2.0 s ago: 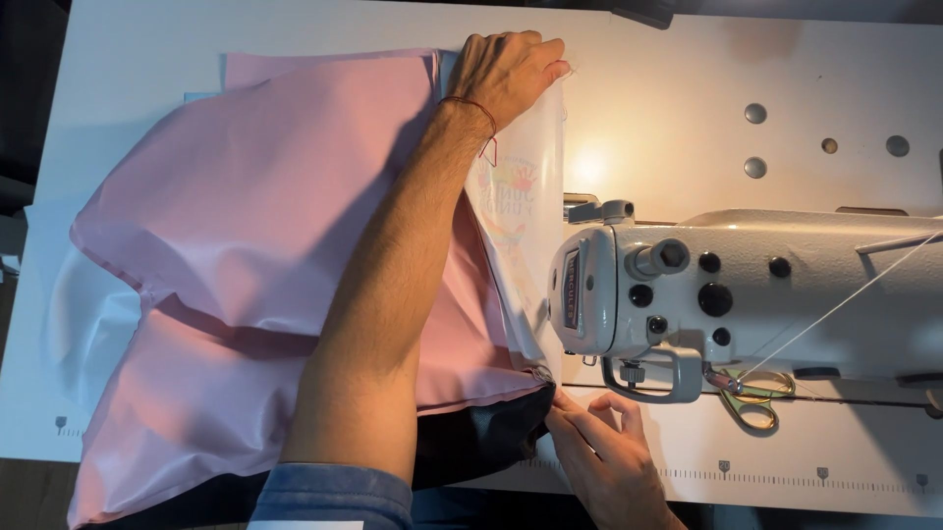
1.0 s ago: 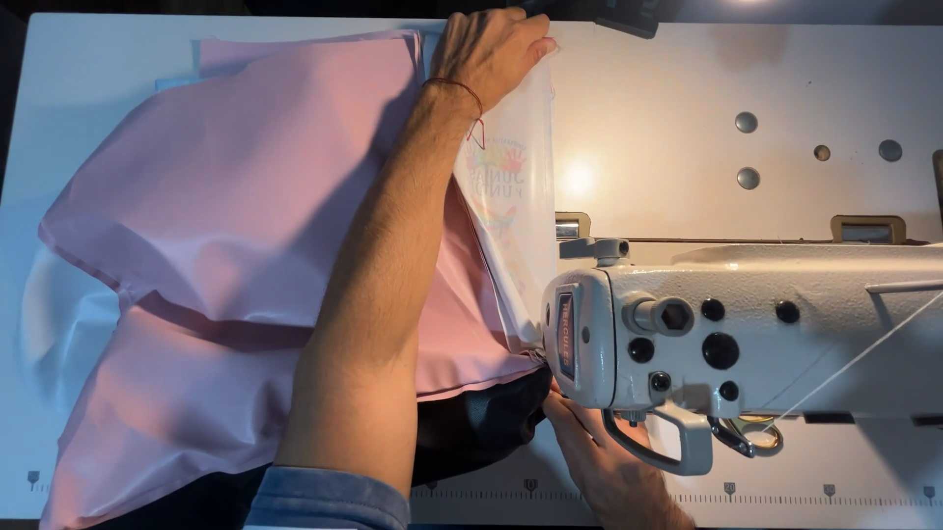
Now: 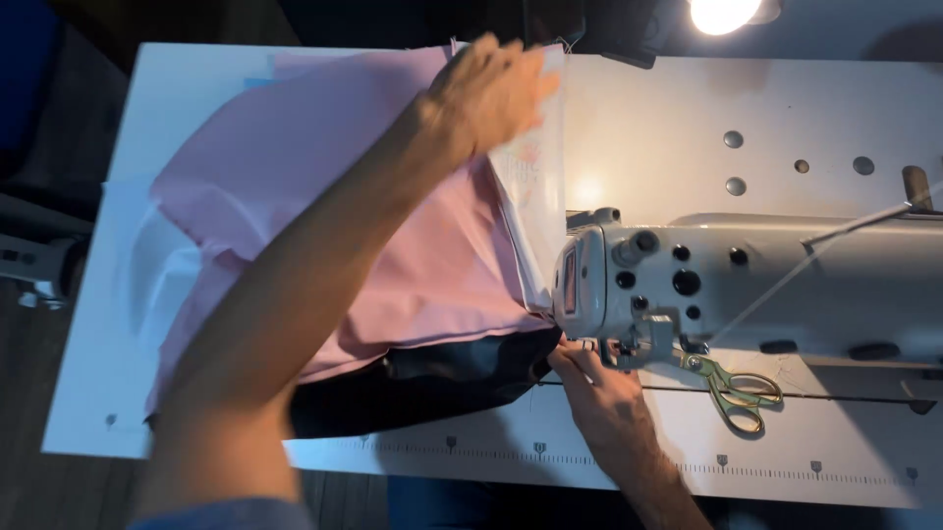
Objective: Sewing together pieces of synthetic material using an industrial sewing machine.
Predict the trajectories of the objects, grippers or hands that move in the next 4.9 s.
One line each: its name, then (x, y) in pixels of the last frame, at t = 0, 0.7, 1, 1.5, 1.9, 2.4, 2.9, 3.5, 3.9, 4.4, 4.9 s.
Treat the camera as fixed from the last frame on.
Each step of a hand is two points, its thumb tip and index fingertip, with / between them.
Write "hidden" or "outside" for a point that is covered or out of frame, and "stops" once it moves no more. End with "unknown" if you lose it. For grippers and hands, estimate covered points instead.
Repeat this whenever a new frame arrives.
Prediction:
pink, black and white synthetic fabric assembly: (376, 258) (370, 239) (375, 240) (367, 238) (373, 226) (375, 225) (368, 227) (375, 222) (376, 214) (379, 206) (381, 200)
left hand: (540, 114)/(542, 80) (522, 377)/(511, 359) (529, 376)/(519, 359) (526, 387)/(532, 380) (524, 374)/(537, 362) (541, 382)/(542, 360) (544, 381)/(540, 363) (539, 372)/(538, 349) (535, 358)/(540, 343) (535, 350)/(544, 334) (536, 342)/(538, 332)
right hand: (573, 384)/(555, 355) (578, 388)/(576, 364) (579, 394)/(577, 362) (579, 405)/(563, 367) (578, 404)/(563, 362) (576, 402)/(566, 357) (572, 397)/(563, 352) (566, 396)/(560, 350) (565, 397)/(561, 343) (562, 389)/(563, 335) (559, 385)/(568, 331)

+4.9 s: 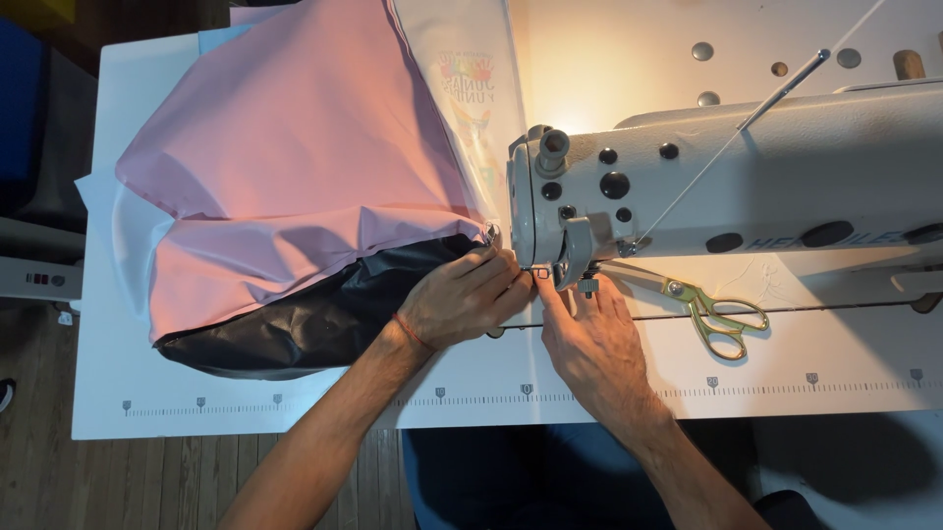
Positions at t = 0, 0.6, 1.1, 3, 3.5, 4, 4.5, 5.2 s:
pink, black and white synthetic fabric assembly: (339, 168) (337, 161) (331, 158) (314, 193) (303, 204) (290, 298) (369, 490) (403, 469)
left hand: (515, 285)/(515, 275) (516, 282)/(520, 272) (517, 269)/(503, 272) (339, 312)/(282, 268) (227, 365)/(183, 317) (172, 407)/(128, 437) outside (485, 315)/(450, 324)
right hand: (546, 325)/(547, 270) (543, 323)/(547, 267) (626, 356)/(635, 310) unknown

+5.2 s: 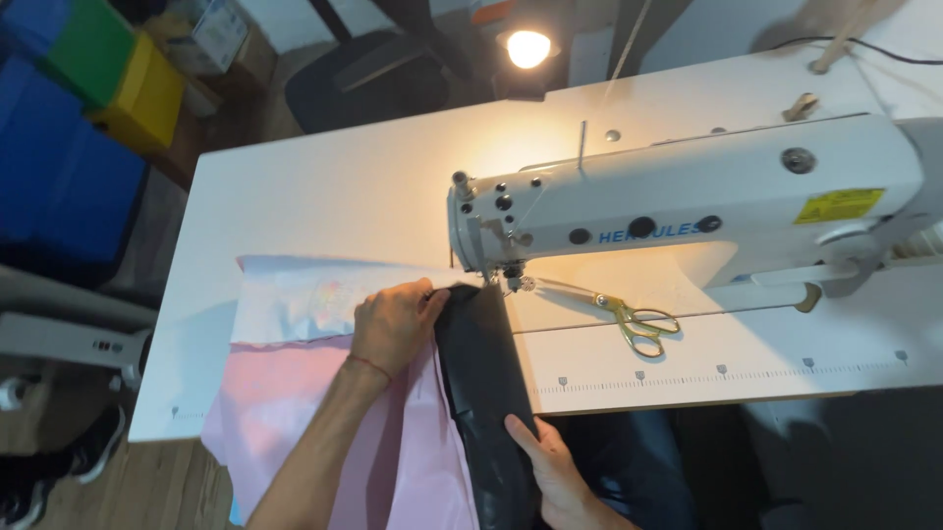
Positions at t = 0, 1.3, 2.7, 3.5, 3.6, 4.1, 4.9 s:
pink, black and white synthetic fabric assembly: (383, 420) (378, 397) (398, 432) (371, 423) (380, 419) (372, 416) (383, 424)
left hand: (448, 295)/(426, 306) (434, 266)/(448, 255) (488, 342)/(494, 297) (485, 350)/(486, 298) (483, 352)/(480, 297) (475, 355)/(474, 309) (476, 360)/(484, 310)
right hand: (510, 419)/(488, 421) (485, 361)/(478, 331) (536, 432)/(524, 417) (550, 507)/(535, 493) unknown

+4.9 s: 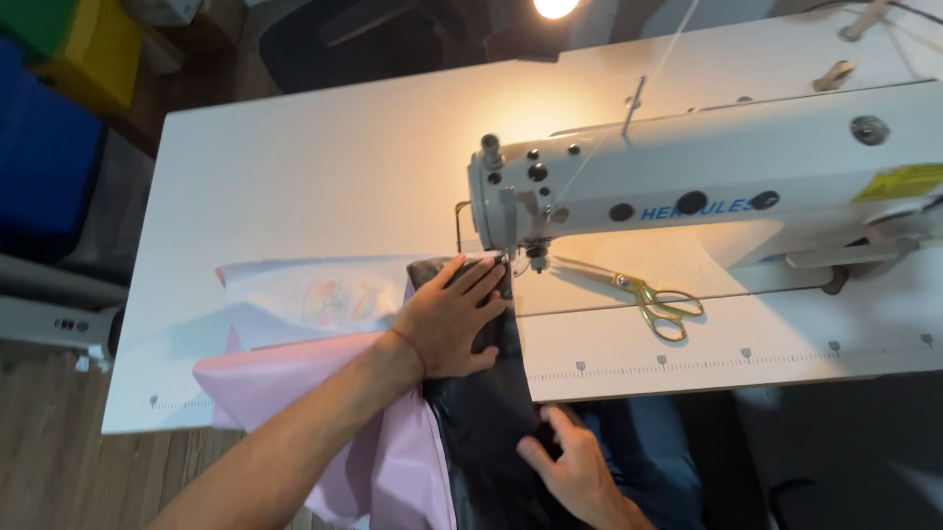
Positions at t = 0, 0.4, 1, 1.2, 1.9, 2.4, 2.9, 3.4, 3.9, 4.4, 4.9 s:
pink, black and white synthetic fabric assembly: (395, 427) (387, 421) (382, 419) (381, 419) (383, 412) (383, 410) (384, 409) (385, 408) (388, 408) (382, 399) (380, 396)
left hand: (494, 355)/(500, 299) (493, 334)/(483, 294) (479, 337)/(480, 303) (481, 339)/(483, 300) (489, 349)/(498, 304) (482, 352)/(494, 306) (485, 347)/(495, 298) (488, 353)/(496, 287) stops
right hand: (515, 442)/(523, 422) (506, 467)/(514, 448) (523, 427)/(505, 428) (515, 421)/(504, 418) (552, 407)/(555, 396) (521, 377)/(497, 340) (514, 379)/(500, 340) (527, 383)/(501, 345) (508, 350)/(501, 307) stops

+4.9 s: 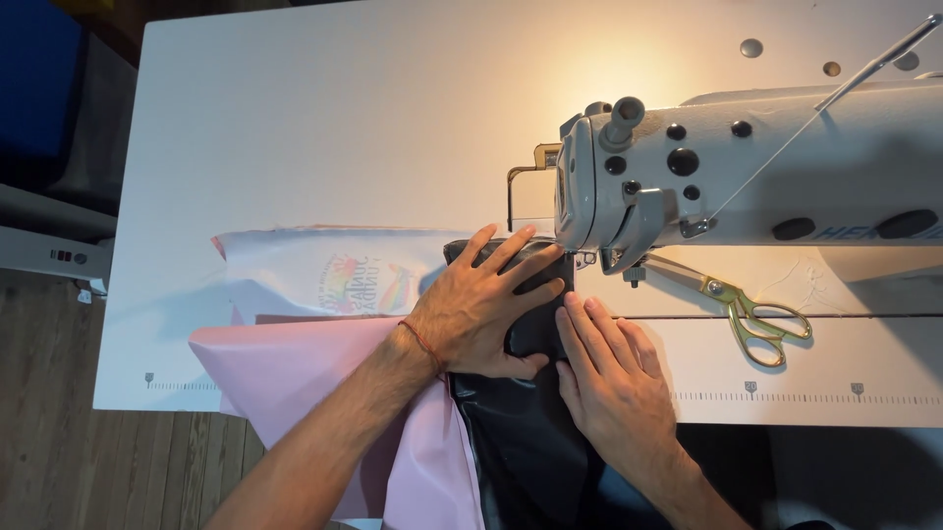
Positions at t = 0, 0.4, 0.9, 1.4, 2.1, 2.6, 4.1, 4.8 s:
pink, black and white synthetic fabric assembly: (413, 409) (411, 408) (415, 411) (414, 413) (422, 405) (422, 401) (433, 388) (415, 364)
left hand: (545, 364)/(555, 285) (544, 363)/(557, 282) (548, 361)/(558, 280) (547, 252)/(533, 229) (549, 225)/(537, 222) (551, 213)/(543, 216) (555, 244)/(524, 209) (520, 220)/(515, 231)
right hand: (562, 369)/(567, 311) (561, 366)/(568, 307) (562, 365)/(569, 306) (564, 368)/(570, 308) (573, 380)/(575, 325) (578, 377)/(575, 320) (587, 354)/(576, 293) (582, 328)/(578, 288)

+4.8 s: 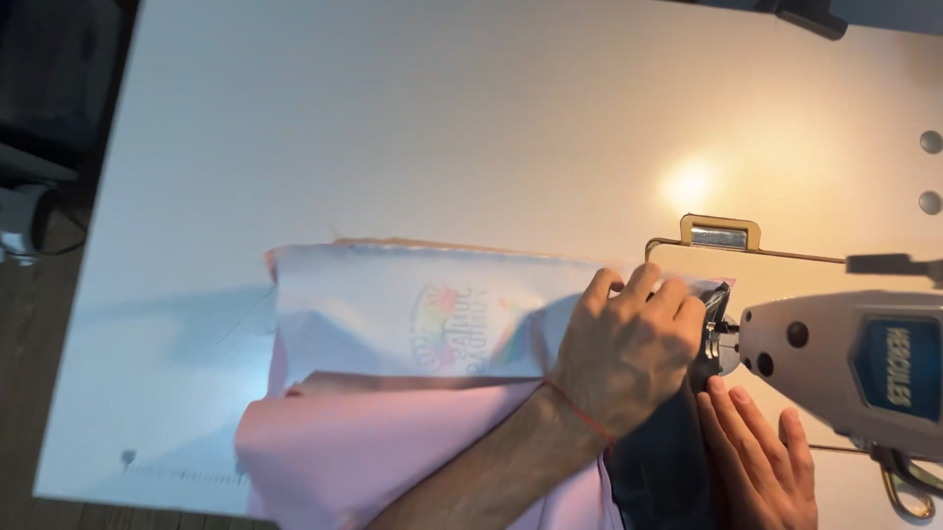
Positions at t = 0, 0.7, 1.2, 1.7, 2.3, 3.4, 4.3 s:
pink, black and white synthetic fabric assembly: (494, 464) (463, 450) (493, 456) (502, 413) outside outside outside
left hand: (679, 318)/(668, 329) (669, 295)/(666, 292) (690, 319)/(658, 268) (731, 293)/(693, 271) outside outside outside
right hand: (709, 448)/(711, 398) (706, 445)/(698, 403) (718, 445)/(717, 397) (693, 504)/(704, 468) outside outside outside

